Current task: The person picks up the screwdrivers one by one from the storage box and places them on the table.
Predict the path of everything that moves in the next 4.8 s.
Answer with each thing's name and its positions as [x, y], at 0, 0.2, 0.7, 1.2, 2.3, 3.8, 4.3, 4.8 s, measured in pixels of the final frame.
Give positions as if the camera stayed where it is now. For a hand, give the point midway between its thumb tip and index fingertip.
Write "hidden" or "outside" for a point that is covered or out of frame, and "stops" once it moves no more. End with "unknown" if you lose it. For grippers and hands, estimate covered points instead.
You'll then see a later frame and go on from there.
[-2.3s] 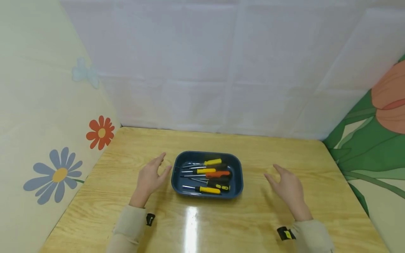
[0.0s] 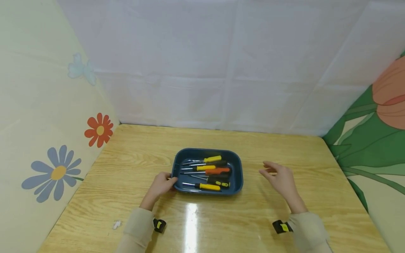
right hand: [265, 167] [263, 167] [255, 165] [247, 161] [230, 157] [218, 160] stops

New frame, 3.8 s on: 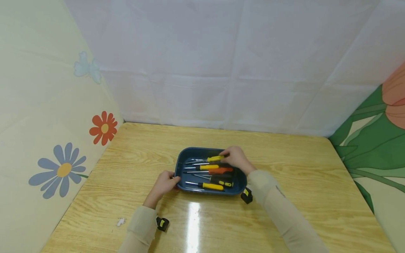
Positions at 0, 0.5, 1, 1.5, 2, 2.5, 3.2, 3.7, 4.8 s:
all-yellow-handled screwdriver: [211, 159] [211, 159] [211, 160] [211, 162] [211, 162] [213, 162] [213, 162] [215, 164] [229, 162]
right hand: [222, 159] [221, 161] [221, 161] [222, 163] [222, 162] [222, 163] [222, 163] [224, 164] [240, 164]

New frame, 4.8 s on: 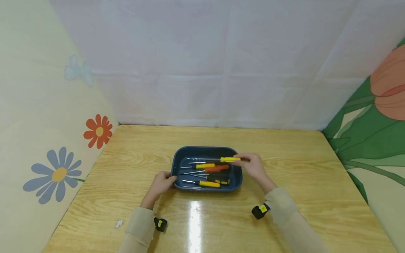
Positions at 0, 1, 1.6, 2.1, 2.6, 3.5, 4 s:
all-yellow-handled screwdriver: [225, 160] [243, 157] [254, 152] [259, 151] [262, 153] [263, 156] [259, 158]
right hand: [236, 161] [255, 160] [266, 158] [271, 157] [273, 158] [272, 161] [267, 165]

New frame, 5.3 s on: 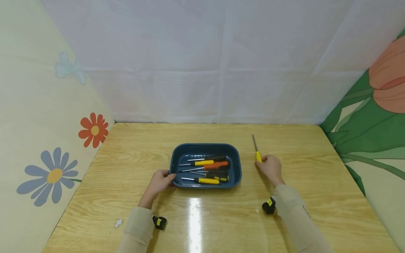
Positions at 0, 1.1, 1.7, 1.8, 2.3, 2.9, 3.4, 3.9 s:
right hand: [262, 163] [264, 156] [258, 150] [257, 149] [250, 149] [241, 152] [235, 154] [232, 157]

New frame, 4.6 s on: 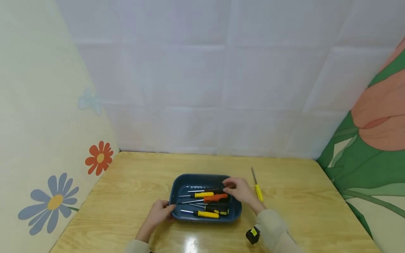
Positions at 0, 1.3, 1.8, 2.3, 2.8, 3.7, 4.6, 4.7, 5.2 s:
right hand: [225, 188] [218, 190] [220, 188] [221, 189] [221, 189] [218, 187] stops

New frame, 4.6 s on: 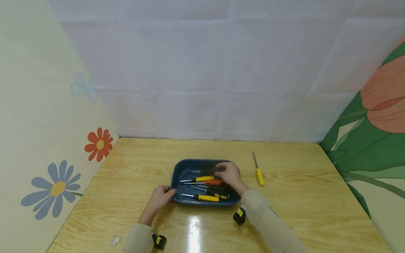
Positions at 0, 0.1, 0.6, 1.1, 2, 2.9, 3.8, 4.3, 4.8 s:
all-black-handled screwdriver: [209, 171] [209, 172] [209, 172] [211, 171] [218, 170] [229, 170] [240, 171] [246, 169] [252, 169]
right hand: [217, 172] [216, 172] [217, 173] [220, 172] [229, 171] [242, 173] [253, 176] [260, 175] [265, 176]

